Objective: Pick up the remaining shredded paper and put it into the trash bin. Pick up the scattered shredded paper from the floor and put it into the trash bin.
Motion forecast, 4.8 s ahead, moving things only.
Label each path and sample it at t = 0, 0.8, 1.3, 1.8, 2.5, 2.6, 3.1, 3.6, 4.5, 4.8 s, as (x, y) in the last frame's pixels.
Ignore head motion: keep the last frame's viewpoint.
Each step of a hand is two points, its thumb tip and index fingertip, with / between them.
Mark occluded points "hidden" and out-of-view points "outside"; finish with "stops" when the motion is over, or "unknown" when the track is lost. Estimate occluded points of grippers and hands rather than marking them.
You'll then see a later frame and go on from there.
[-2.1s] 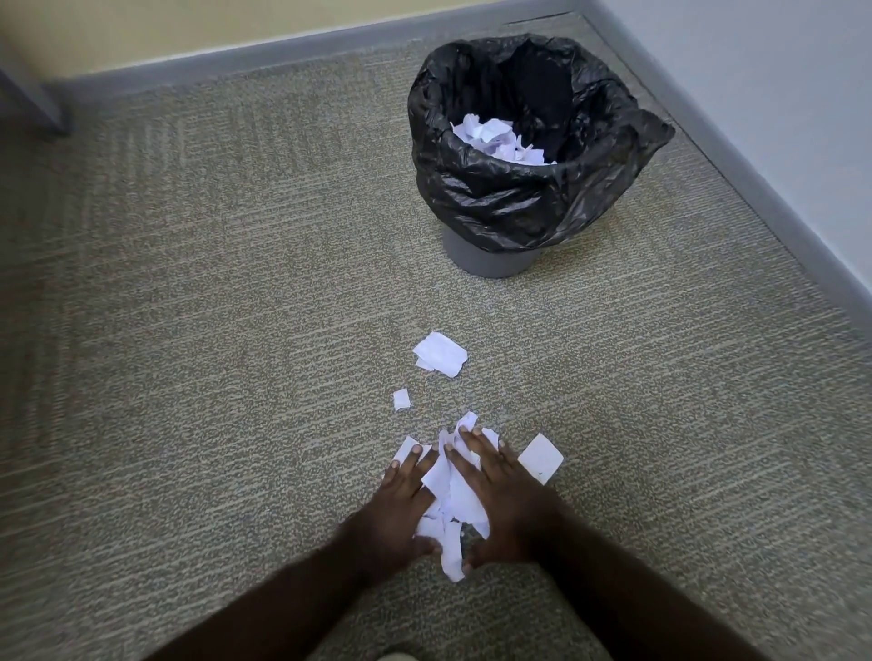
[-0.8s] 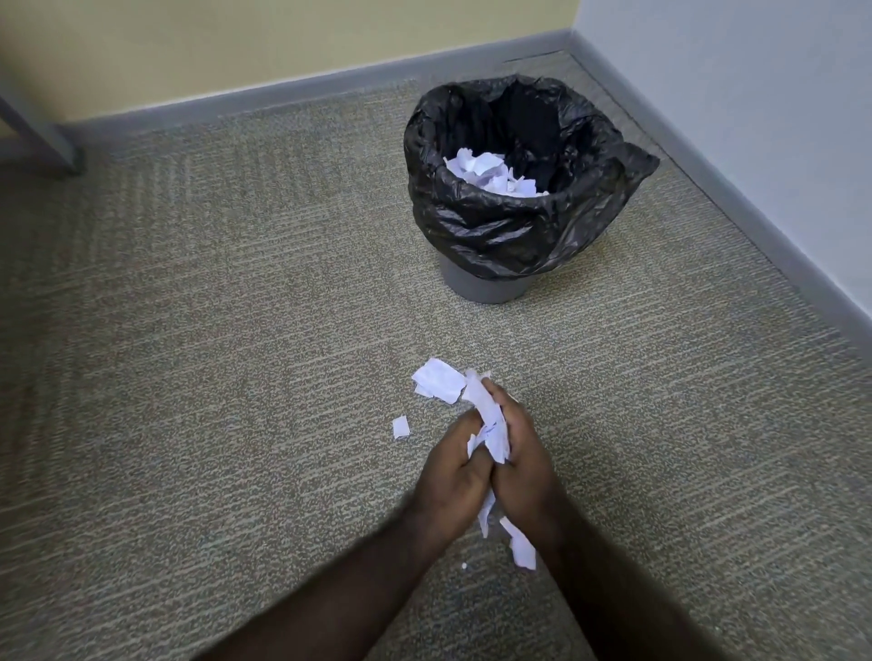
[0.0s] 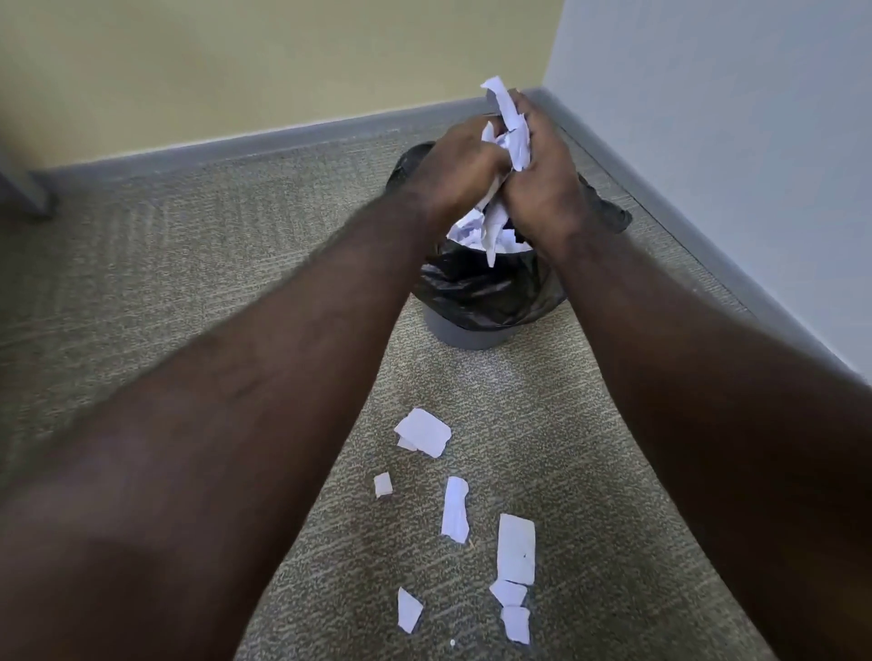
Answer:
bunch of torn white paper: (507, 153) (489, 226) (459, 214) (460, 218) hidden hidden hidden hidden hidden hidden
rectangular paper scrap with smaller bits: (515, 552) (515, 552) (515, 552) (515, 552) (515, 552) (515, 552) (505, 589) (505, 620) (523, 277) (507, 202)
left hand: (509, 165)/(514, 174) (476, 157)/(461, 135) (452, 226)/(415, 194) (454, 211)/(415, 186) (403, 516)/(399, 465) (414, 577)/(415, 523) outside/(418, 620) (424, 628)/(424, 615) (448, 279)/(460, 270) (458, 170)/(472, 164)
right hand: (497, 166)/(492, 105) (493, 192)/(502, 160) (466, 232)/(473, 219) (465, 235)/(474, 230) (529, 530)/(529, 470) (515, 603)/(517, 501) (505, 658)/(483, 557) (508, 651)/(487, 612) (545, 299)/(519, 265) (523, 207)/(510, 190)

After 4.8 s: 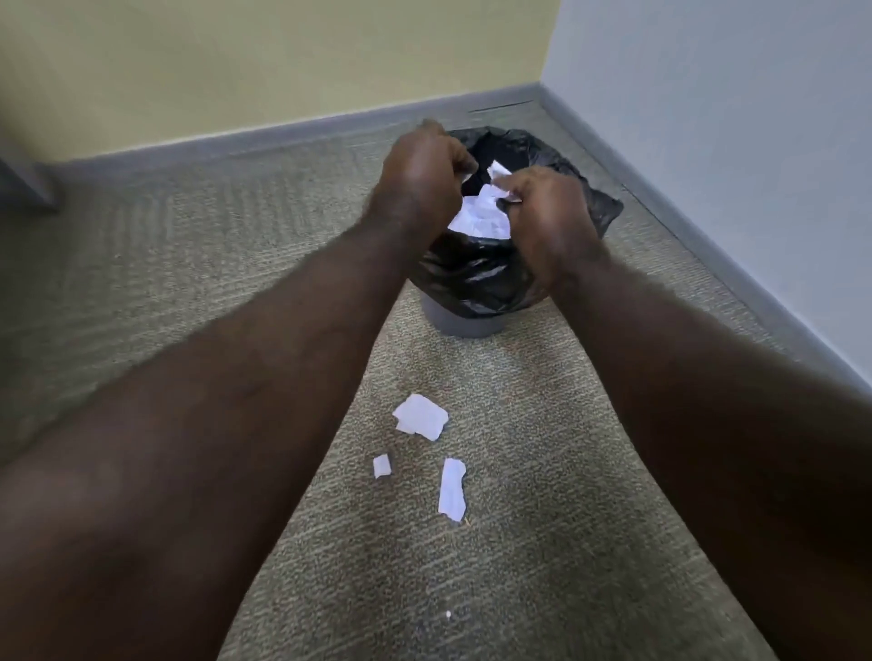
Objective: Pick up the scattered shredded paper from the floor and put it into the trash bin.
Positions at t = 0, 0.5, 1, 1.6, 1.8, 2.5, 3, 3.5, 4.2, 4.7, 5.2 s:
left hand: (453, 159)/(467, 154) (464, 179)/(479, 172) (365, 282)/(388, 261) (461, 558)/(466, 534) (445, 609)/(454, 572) (452, 615)/(435, 615) (437, 584)/(435, 589) (456, 625)/(438, 630) (433, 508)/(432, 517) (461, 188)/(465, 201) (474, 188)/(472, 183)
right hand: (517, 195)/(504, 179) (493, 200)/(486, 191) (549, 324)/(527, 312) (467, 533)/(474, 535) (473, 519)/(478, 526) (484, 522)/(489, 522) (512, 519)/(513, 517) (507, 532)/(508, 530) (524, 469)/(523, 470) (528, 215)/(526, 216) (515, 193)/(512, 195)

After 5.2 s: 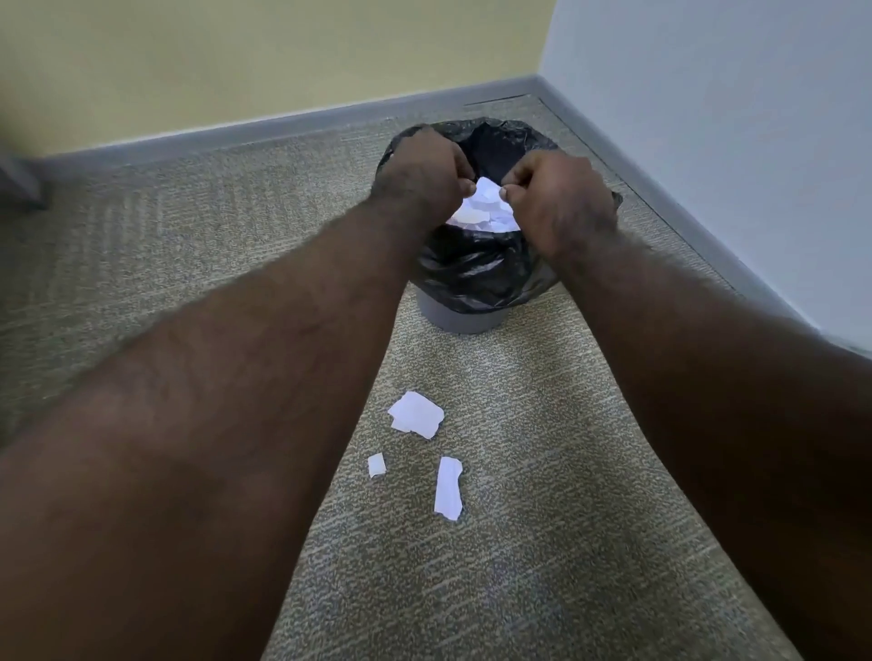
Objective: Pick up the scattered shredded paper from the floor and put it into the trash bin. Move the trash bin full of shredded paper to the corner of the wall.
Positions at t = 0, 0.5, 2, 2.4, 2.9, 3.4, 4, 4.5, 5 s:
wide layered paper scrap: (416, 414) (416, 414) (385, 465) (405, 448) (449, 166) hidden hidden hidden hidden
left hand: (469, 181)/(467, 176) (380, 193)/(382, 201) (389, 488)/(394, 472) (412, 463)/(405, 460) (437, 169)/(442, 164) (467, 164)/(456, 171) (379, 187)/(387, 168) (344, 127)/(357, 129) (417, 188)/(407, 211)
right hand: (511, 186)/(508, 188) (522, 286)/(514, 273) (476, 516)/(438, 470) (495, 501)/(457, 454) (529, 208)/(515, 162) (489, 168)/(501, 149) (582, 193)/(574, 173) (552, 159)/(556, 168) (527, 233)/(529, 238)

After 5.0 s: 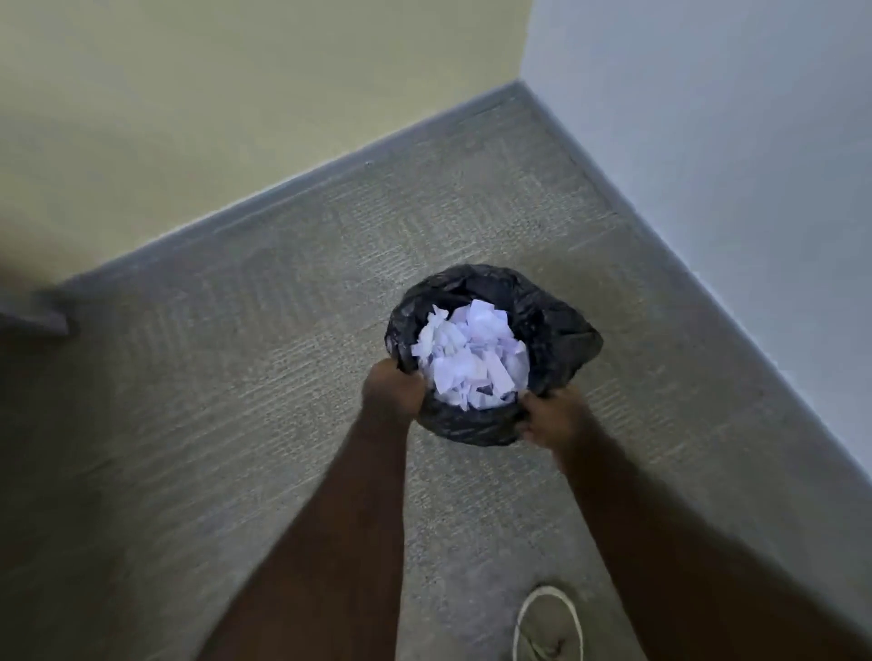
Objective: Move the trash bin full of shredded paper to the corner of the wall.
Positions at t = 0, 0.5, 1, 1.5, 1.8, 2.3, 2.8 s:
trash bin with black liner: (481, 354) (500, 319) (498, 178) (506, 118) (519, 74) (528, 42) (515, 74)
left hand: (421, 372)/(414, 378) (430, 341)/(429, 336) (415, 171)/(415, 176) (439, 93)/(438, 101) (451, 59)/(453, 56) (465, 17)/(463, 32) (463, 61)/(461, 70)
right hand: (520, 394)/(522, 403) (540, 359)/(539, 360) (539, 207)/(538, 208) (548, 134)/(543, 138) (561, 84)/(558, 84) (559, 45)/(561, 39) (539, 81)/(541, 81)

